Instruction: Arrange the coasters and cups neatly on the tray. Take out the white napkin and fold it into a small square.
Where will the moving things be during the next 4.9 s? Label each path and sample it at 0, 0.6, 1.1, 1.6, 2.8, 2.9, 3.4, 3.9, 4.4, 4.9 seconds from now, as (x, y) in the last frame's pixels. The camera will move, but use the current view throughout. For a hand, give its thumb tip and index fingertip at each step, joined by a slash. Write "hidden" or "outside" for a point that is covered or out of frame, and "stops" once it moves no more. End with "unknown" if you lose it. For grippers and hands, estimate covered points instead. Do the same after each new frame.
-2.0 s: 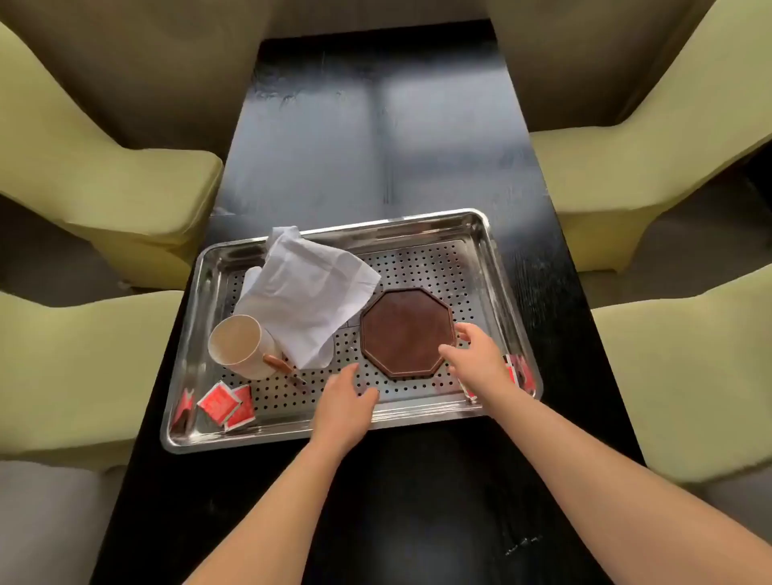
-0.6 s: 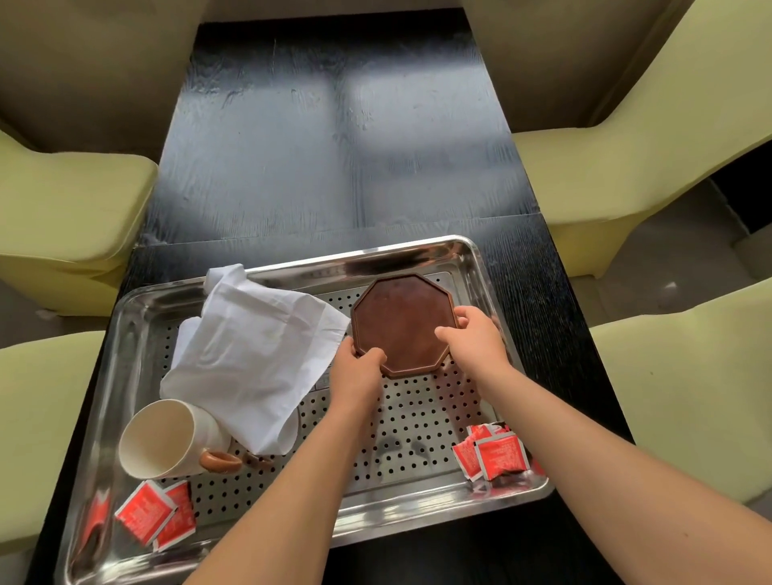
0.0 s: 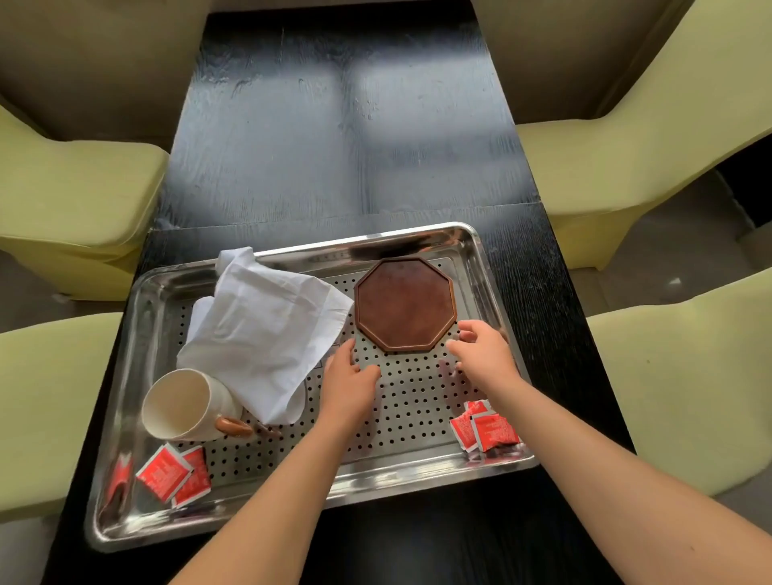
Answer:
cream mug with brown handle: (193, 406) (193, 406) (191, 407) (247, 385) (405, 289) stops
white cloth napkin: (265, 330) (265, 330) (265, 330) (265, 330) (265, 330) (265, 330) (265, 330) (269, 331) (251, 347) (216, 456)
left hand: (371, 368)/(353, 333) (259, 509)/(249, 490) (240, 503)/(232, 494) (237, 506)/(234, 491) (248, 487)/(246, 483) (249, 486)/(247, 479) (215, 406)/(193, 378) (227, 349)/(211, 331) (191, 354)/(200, 371) (41, 524)/(120, 466)
right hand: (451, 342)/(458, 321) (317, 426)/(318, 402) (214, 434)/(226, 434) (269, 435)/(275, 447) (412, 332)/(423, 322) (415, 333)/(426, 324) (333, 370)/(342, 357) (297, 367)/(308, 365) (295, 359)/(289, 354) (256, 403)/(240, 377)

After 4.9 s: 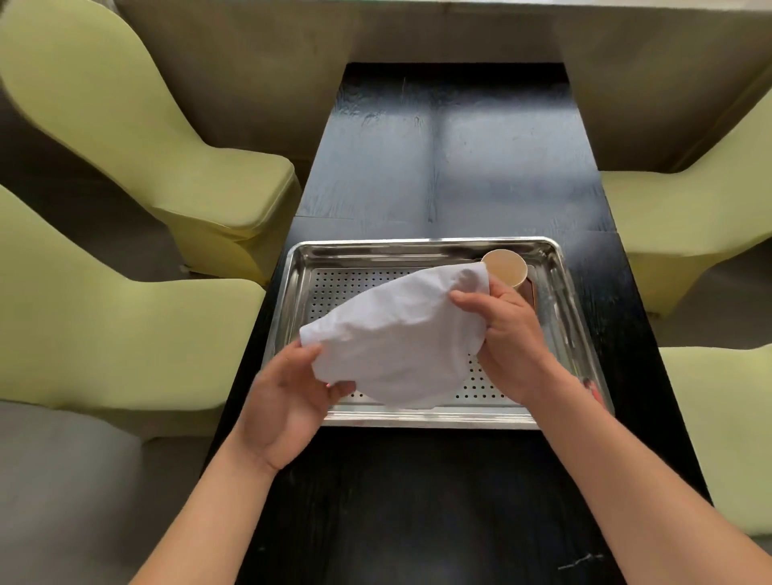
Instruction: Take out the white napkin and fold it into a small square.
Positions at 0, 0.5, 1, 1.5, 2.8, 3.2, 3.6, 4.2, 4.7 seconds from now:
white cloth napkin: (401, 337) (423, 500) (425, 538) (410, 554) (418, 537) stops
perforated steel tray: (431, 328) (431, 328) (431, 328) (431, 328) (431, 328) (431, 328) (431, 328) (429, 315) (431, 309)
left hand: (322, 341)/(347, 329) (403, 454)/(423, 447) (334, 499)/(345, 458) (278, 562)/(269, 543) outside/(244, 566) (287, 443)/(280, 445) (276, 434)/(275, 432) (277, 399)/(280, 391) (280, 396)/(282, 394)
right hand: (447, 296)/(439, 280) (447, 421)/(424, 408) (546, 472)/(531, 442) (547, 582)/(546, 571) (544, 579)/(547, 549) (531, 448)/(526, 438) (526, 435)/(523, 429) (517, 418)/(516, 409) (512, 411)/(514, 406)

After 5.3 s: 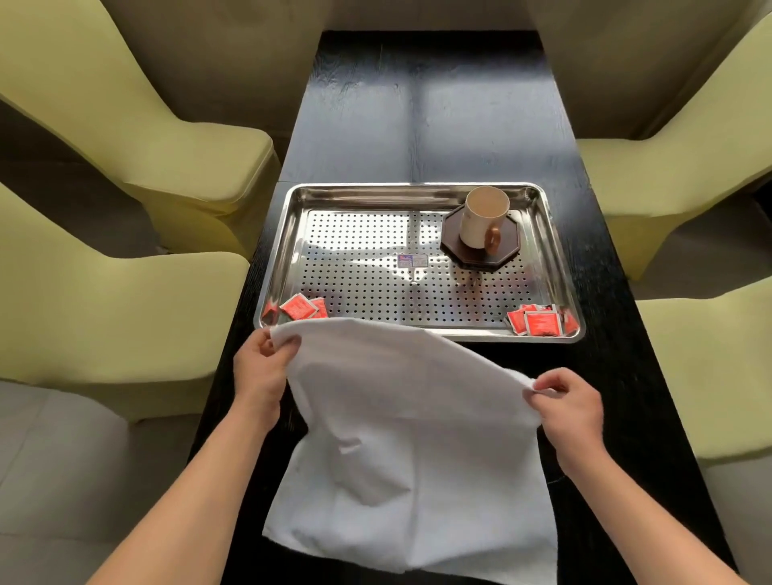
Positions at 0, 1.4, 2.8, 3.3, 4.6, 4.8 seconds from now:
white cloth napkin: (413, 446) (410, 446) (412, 506) (414, 485) (414, 436) (415, 438)
left hand: (300, 339)/(295, 337) (277, 571)/(283, 562) outside (269, 491)/(273, 489) (303, 370)/(296, 375) (300, 400)/(282, 389)
right hand: (524, 393)/(529, 388) (548, 562)/(558, 571) outside (569, 505)/(563, 510) (529, 386)/(534, 391) (520, 401)/(521, 399)

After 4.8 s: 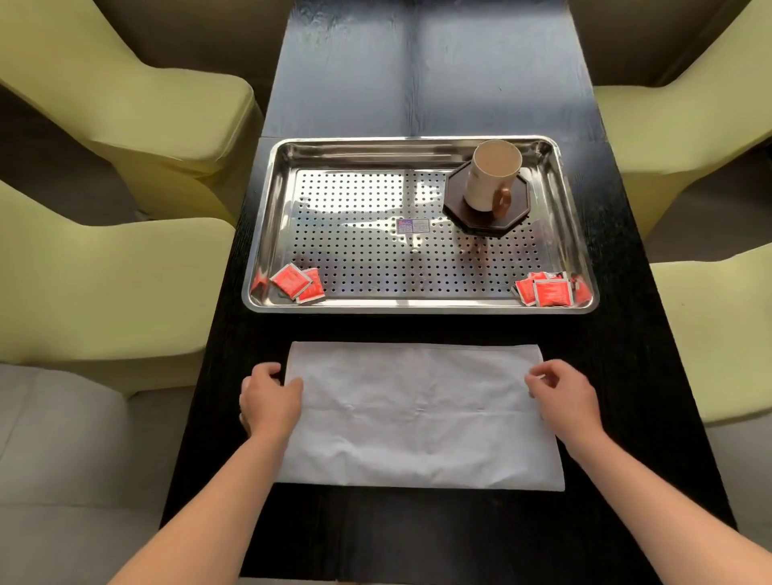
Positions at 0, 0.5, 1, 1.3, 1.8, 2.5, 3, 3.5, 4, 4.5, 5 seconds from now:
white cloth napkin: (419, 415) (419, 415) (407, 418) (387, 420) (414, 441) (433, 424) (453, 422) stops
left hand: (296, 379)/(276, 367) (305, 457)/(267, 458) (282, 467)/(275, 479) (253, 472)/(248, 465) (307, 456)/(319, 459) (437, 493)/(435, 487) (495, 495)/(500, 499) (494, 555)/(519, 539) (489, 527)/(497, 506) (399, 470)/(366, 455) (395, 476)/(402, 473)
right hand: (528, 375)/(529, 374) (460, 460)/(460, 442) (569, 488)/(559, 476) (536, 498)/(533, 485) (520, 490)/(517, 477) (432, 381)/(439, 370) (501, 373)/(501, 376) (518, 371)/(519, 381) (533, 405)/(532, 393) (526, 468)/(526, 455) (519, 474)/(529, 472)

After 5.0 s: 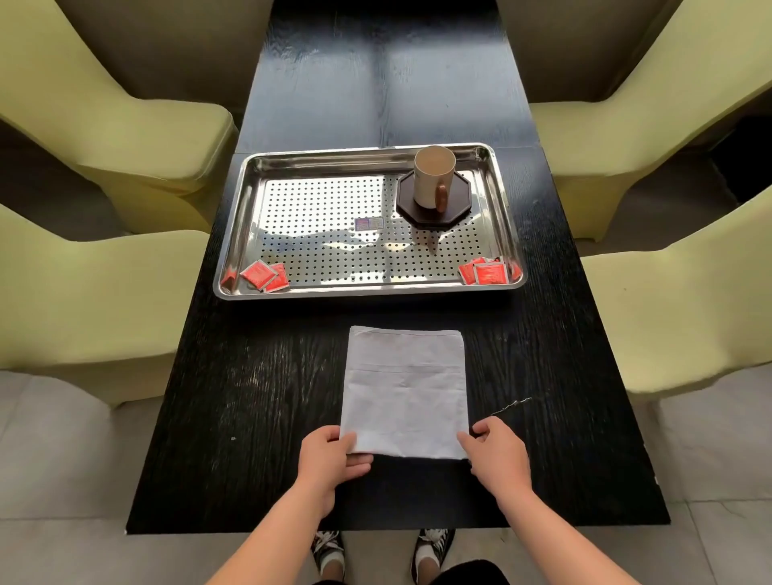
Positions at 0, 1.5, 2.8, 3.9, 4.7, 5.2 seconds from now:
white cloth napkin: (404, 392) (402, 423) (395, 410) (393, 404) (390, 412) (395, 412)
left hand: (350, 436)/(358, 434) (336, 491)/(346, 460) (337, 420)/(337, 438) (342, 411)/(348, 399) (349, 400)/(347, 400) (345, 398)/(338, 384)
right hand: (461, 430)/(472, 428) (489, 482)/(466, 447) (440, 379)/(446, 374) (445, 398)/(446, 382) (426, 402)/(441, 400) (429, 379)/(440, 380)

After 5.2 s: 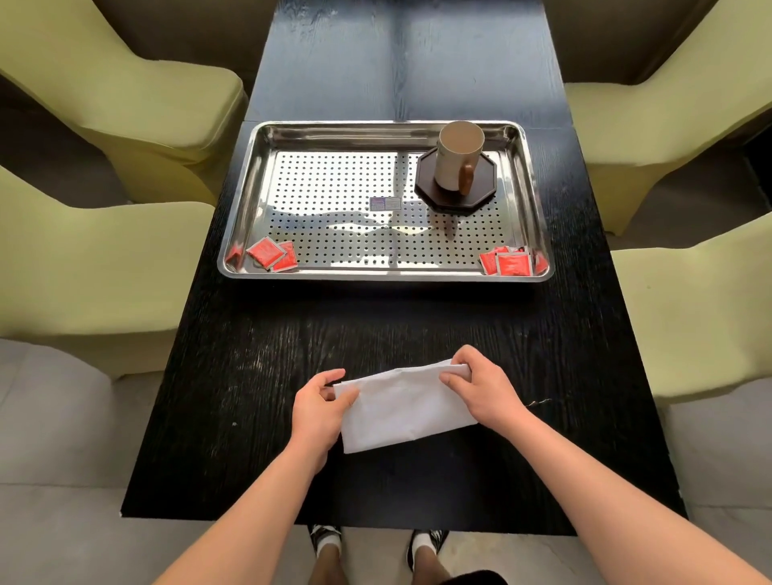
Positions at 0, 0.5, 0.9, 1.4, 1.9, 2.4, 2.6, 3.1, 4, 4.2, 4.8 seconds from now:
white cloth napkin: (405, 405) (407, 404) (407, 402) (405, 401) (405, 401) (408, 404) (410, 402) (426, 398) (440, 396) stops
left hand: (354, 389)/(346, 373) (343, 390)/(351, 390) (361, 421)/(354, 388) (388, 459)/(367, 410) (361, 433)/(328, 416) (357, 431)/(362, 431) (361, 430)/(365, 418) (392, 406)/(386, 382) (441, 418)/(428, 384) (443, 410)/(435, 364) (438, 422)/(431, 372)
right hand: (444, 373)/(455, 376) (452, 366)/(462, 372) (463, 375)/(464, 350) (418, 464)/(428, 403) (430, 448)/(425, 411) (412, 415)/(411, 384) (395, 395)/(399, 372) (417, 422)/(402, 415) (462, 385)/(469, 365) (462, 410)/(469, 387) (468, 405)/(476, 403)

